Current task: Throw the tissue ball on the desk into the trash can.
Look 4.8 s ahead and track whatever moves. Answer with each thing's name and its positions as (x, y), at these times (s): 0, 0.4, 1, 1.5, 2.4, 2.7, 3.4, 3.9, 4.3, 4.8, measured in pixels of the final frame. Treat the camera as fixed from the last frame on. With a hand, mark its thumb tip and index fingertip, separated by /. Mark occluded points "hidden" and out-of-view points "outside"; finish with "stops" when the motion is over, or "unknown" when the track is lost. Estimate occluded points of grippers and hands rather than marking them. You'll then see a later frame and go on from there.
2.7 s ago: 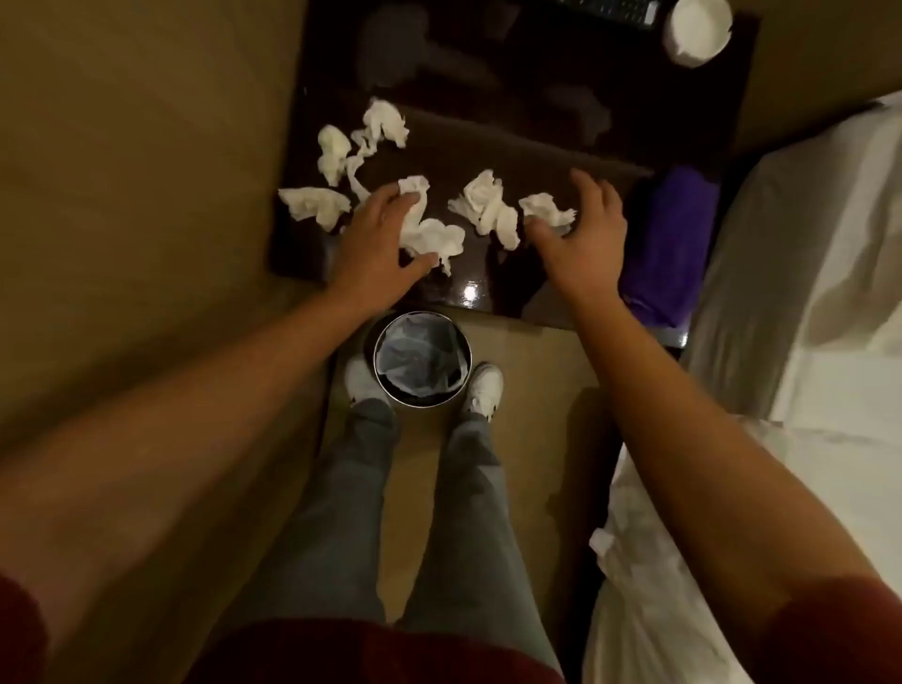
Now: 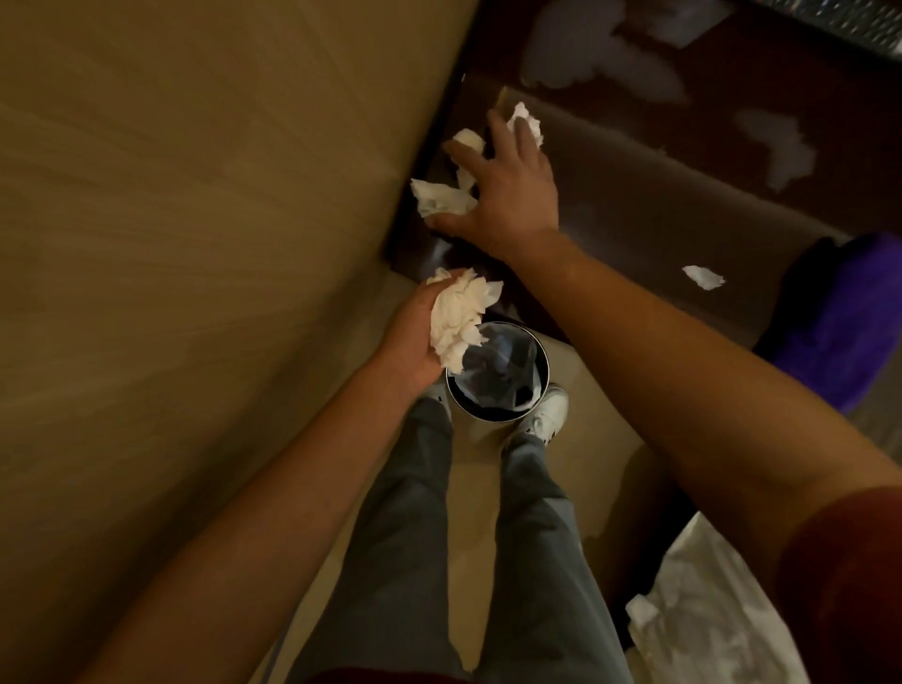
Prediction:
crumpled white tissues: (459, 313) (460, 314) (462, 317) (464, 313) (480, 429) (479, 397) (477, 378) (491, 366) hidden hidden
crumpled white tissues: (468, 169) (478, 172) (475, 143) (510, 169) (532, 431) (520, 413) (501, 382) (505, 366) hidden hidden
right hand: (432, 221)/(453, 144) (495, 201)/(486, 167) (481, 163)/(482, 105) (506, 183)/(508, 150) (533, 417)/(536, 409) (524, 391)/(525, 390) (504, 371)/(511, 367) (507, 368)/(504, 372) (522, 383)/(516, 382) (620, 351)/(622, 345)

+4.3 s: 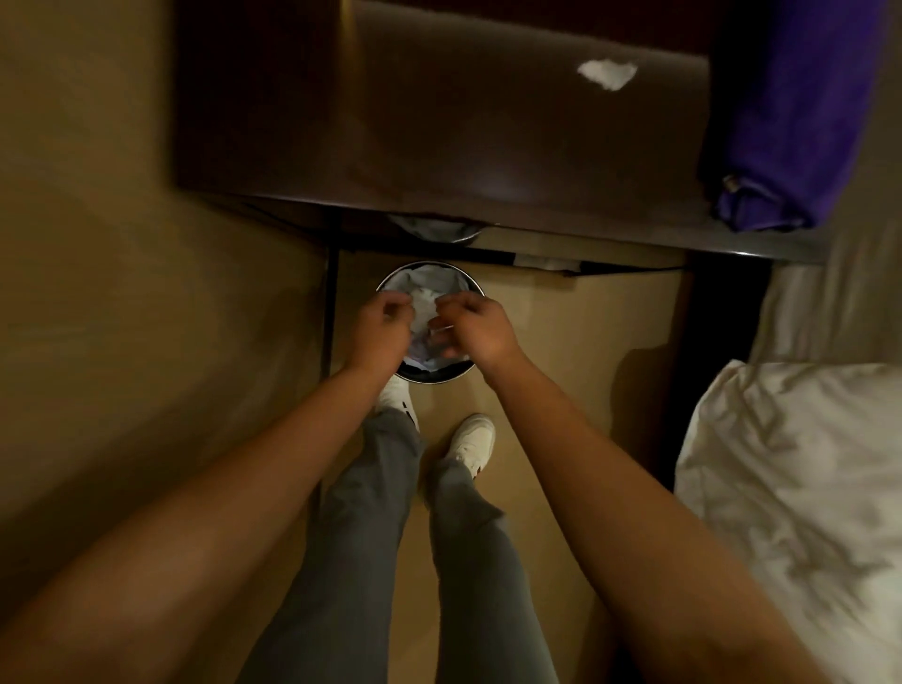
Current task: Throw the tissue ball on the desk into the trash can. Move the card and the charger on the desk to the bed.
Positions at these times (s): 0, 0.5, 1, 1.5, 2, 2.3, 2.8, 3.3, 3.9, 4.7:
small white tissue scrap: (607, 73) (607, 73) (607, 73) (587, 109) (469, 324) (441, 343) (425, 335) hidden hidden hidden
left hand: (408, 312)/(413, 303) (440, 168)/(455, 159) (540, 84)/(542, 42) (522, 98)/(528, 90) (375, 276)/(378, 259) (368, 315)/(369, 297) (369, 334)/(370, 317) (376, 311)/(381, 296) (465, 206)/(468, 183) (538, 11)/outside
right hand: (444, 312)/(435, 314) (523, 197)/(521, 185) (627, 83)/(662, 57) (600, 122)/(598, 120) (482, 340)/(489, 337) (448, 342)/(455, 349) (434, 330)/(431, 337) (454, 330)/(449, 334) (580, 228)/(572, 206) (774, 44)/outside

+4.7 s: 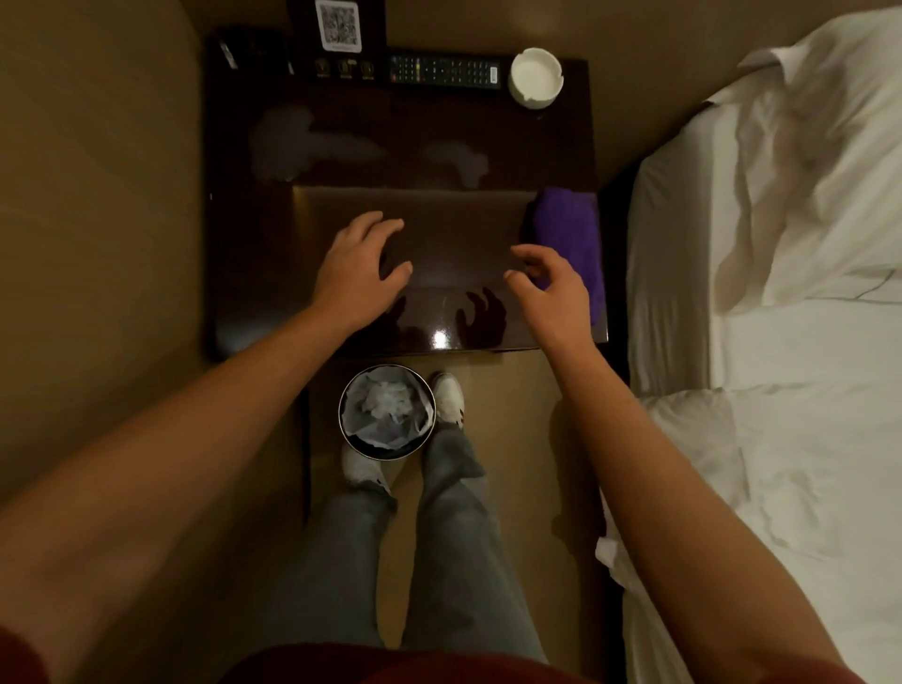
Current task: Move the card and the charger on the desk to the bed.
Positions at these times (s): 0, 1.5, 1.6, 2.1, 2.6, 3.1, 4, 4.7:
black WiFi QR code card: (340, 28) (340, 28) (340, 28) (340, 28) (336, 15) (329, 10) (512, 139) (778, 386)
small black charger: (251, 51) (251, 51) (251, 51) (269, 53) (270, 61) (244, 52) (399, 124) (659, 317)
left hand: (405, 263)/(395, 221) (356, 202)/(340, 175) (336, 177)/(318, 149) (269, 65)/(265, 16) (256, 44)/(266, 25) (246, 41)/(246, 18) (391, 126)/(418, 88) (674, 331)/(706, 315)
right hand: (509, 272)/(515, 249) (513, 187)/(514, 163) (496, 172)/(495, 148) (402, 61)/(417, 20) (378, 15)/(378, 5) outside/(372, 1) (555, 159)/(547, 167) (823, 421)/(800, 417)

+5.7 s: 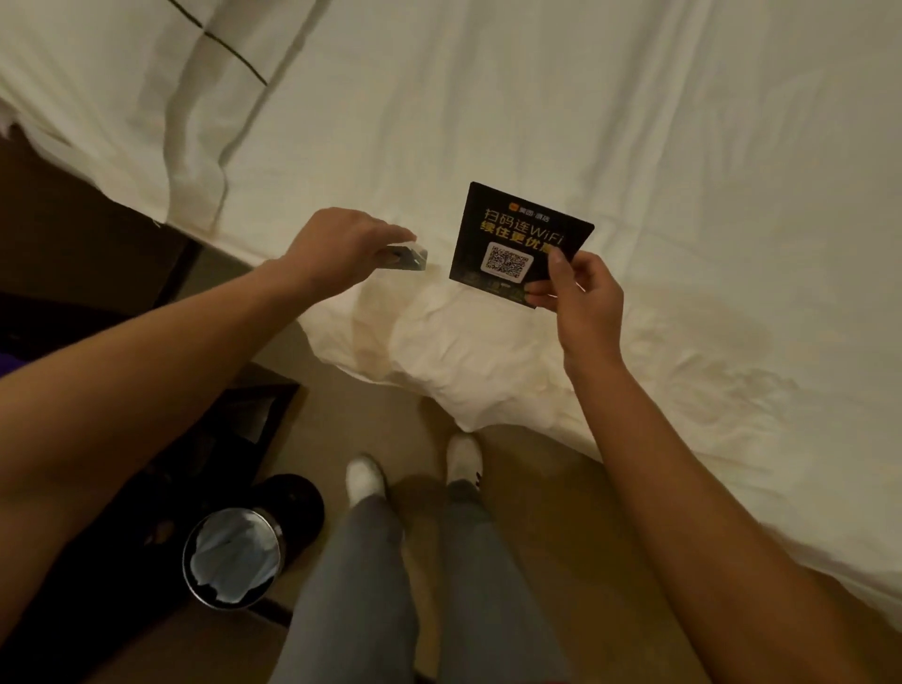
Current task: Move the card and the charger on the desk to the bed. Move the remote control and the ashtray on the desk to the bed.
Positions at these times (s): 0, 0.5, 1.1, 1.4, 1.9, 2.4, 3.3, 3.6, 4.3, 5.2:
black WiFi QR code card: (519, 245) (513, 279) (505, 289) stops
small black charger: (399, 257) (416, 271) (422, 281) (421, 277) (408, 277) stops
left hand: (401, 250)/(412, 232) (427, 265)/(443, 249) (421, 279)/(435, 268) (429, 284)/(437, 263) (404, 280)/(404, 246) (257, 286)/(250, 268) outside outside outside outside
right hand: (555, 253)/(551, 263) (550, 280)/(553, 288) (522, 304)/(541, 300) (519, 303)/(542, 295) (539, 302)/(596, 274) (354, 302)/(368, 255) outside outside outside outside

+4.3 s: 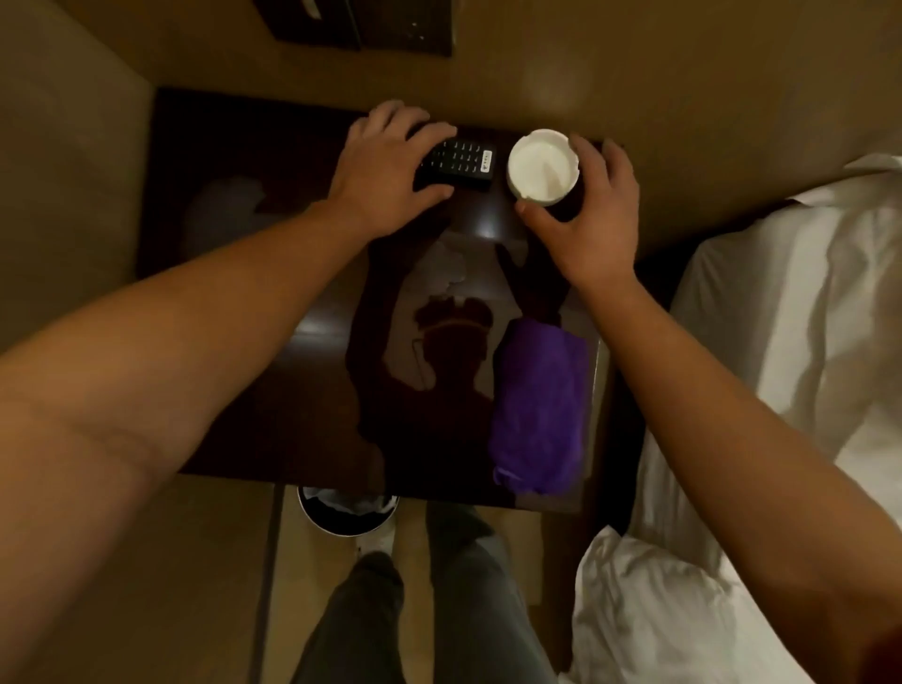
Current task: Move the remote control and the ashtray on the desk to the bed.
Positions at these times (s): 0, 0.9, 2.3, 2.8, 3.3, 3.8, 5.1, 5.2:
black remote control: (440, 157) (443, 165) (620, 683) outside outside outside outside outside
round white ashtray: (543, 166) (552, 173) outside outside outside outside outside outside
left hand: (447, 189)/(443, 129) (452, 192)/(449, 129) outside/(648, 663) outside outside outside outside outside
right hand: (523, 202)/(576, 143) (521, 202)/(569, 140) outside outside outside outside outside outside

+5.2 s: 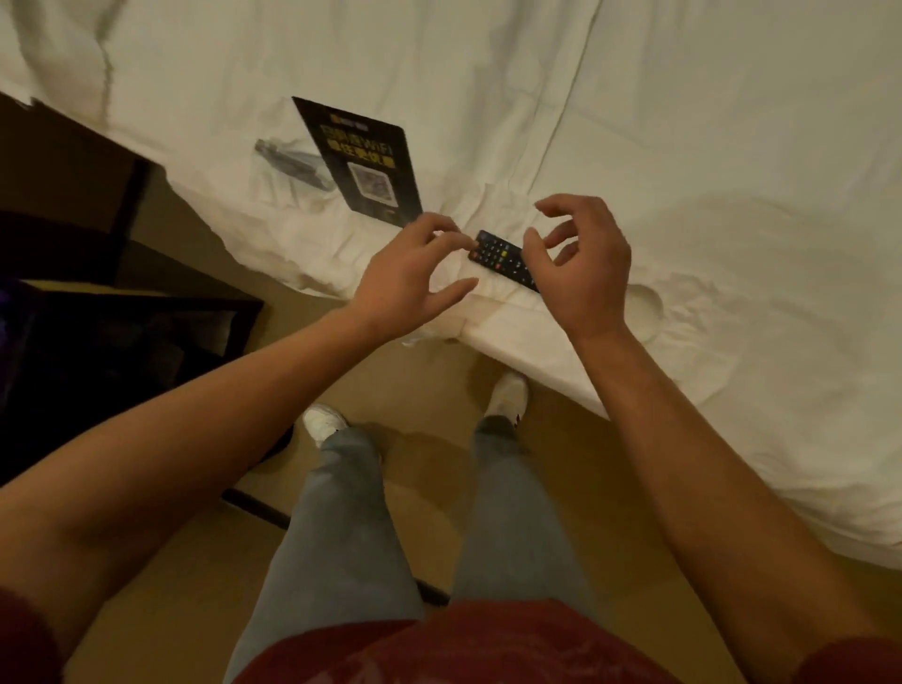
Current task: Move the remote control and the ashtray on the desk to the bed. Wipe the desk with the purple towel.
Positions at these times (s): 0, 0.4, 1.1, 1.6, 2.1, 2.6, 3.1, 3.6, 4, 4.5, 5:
left hand: (476, 283)/(470, 245) (286, 304)/(265, 260) outside outside outside outside outside outside outside outside outside
right hand: (533, 228)/(543, 207) (303, 277)/(307, 232) outside outside outside outside outside outside outside outside outside

